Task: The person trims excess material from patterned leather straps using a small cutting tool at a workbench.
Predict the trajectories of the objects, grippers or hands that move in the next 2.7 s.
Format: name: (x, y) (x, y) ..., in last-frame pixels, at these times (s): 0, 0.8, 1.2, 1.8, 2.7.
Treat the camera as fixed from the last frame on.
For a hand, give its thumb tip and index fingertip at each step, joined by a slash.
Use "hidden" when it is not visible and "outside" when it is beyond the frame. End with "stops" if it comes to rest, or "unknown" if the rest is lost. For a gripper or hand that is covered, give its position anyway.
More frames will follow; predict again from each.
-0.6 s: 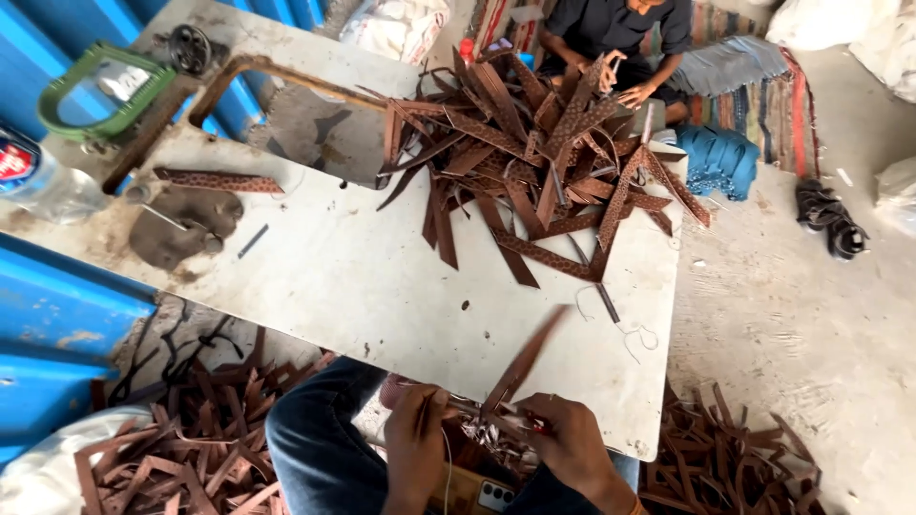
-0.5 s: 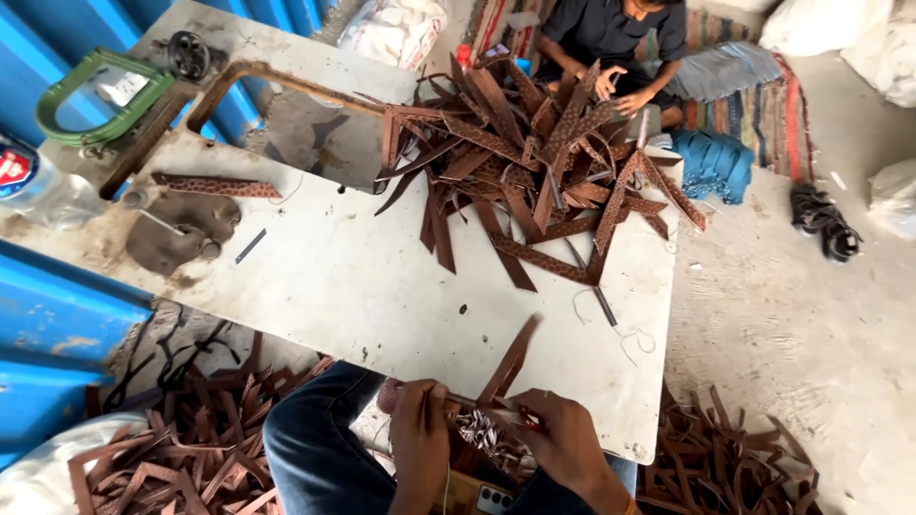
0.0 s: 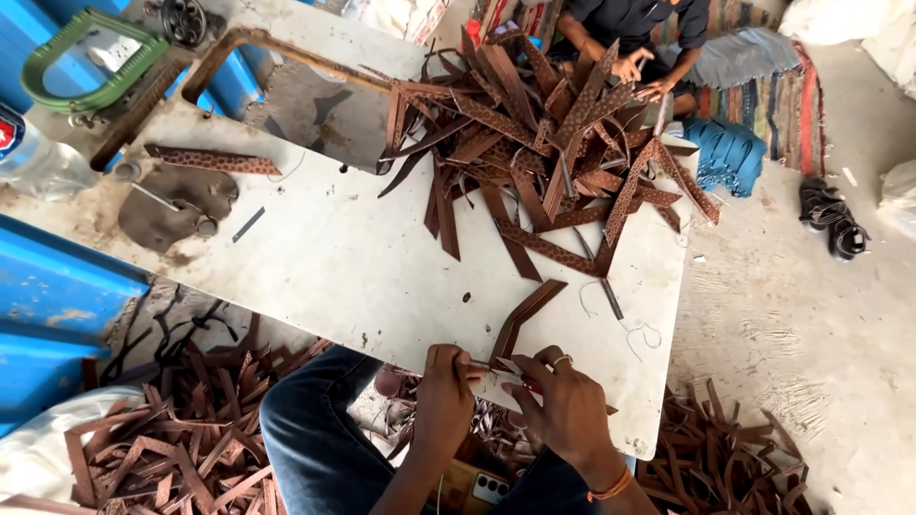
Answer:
brown V-shaped leather strap: (507, 339) (509, 339) (504, 335) (505, 336) (319, 381)
left hand: (465, 355)/(466, 361) (467, 359)/(468, 361) (464, 359)/(466, 360) (457, 356)/(466, 358) (467, 460)/(471, 457)
right hand: (509, 385)/(518, 359) (512, 383)/(512, 365) (509, 375)/(507, 362) (512, 376)/(511, 366) (433, 465)/(404, 416)

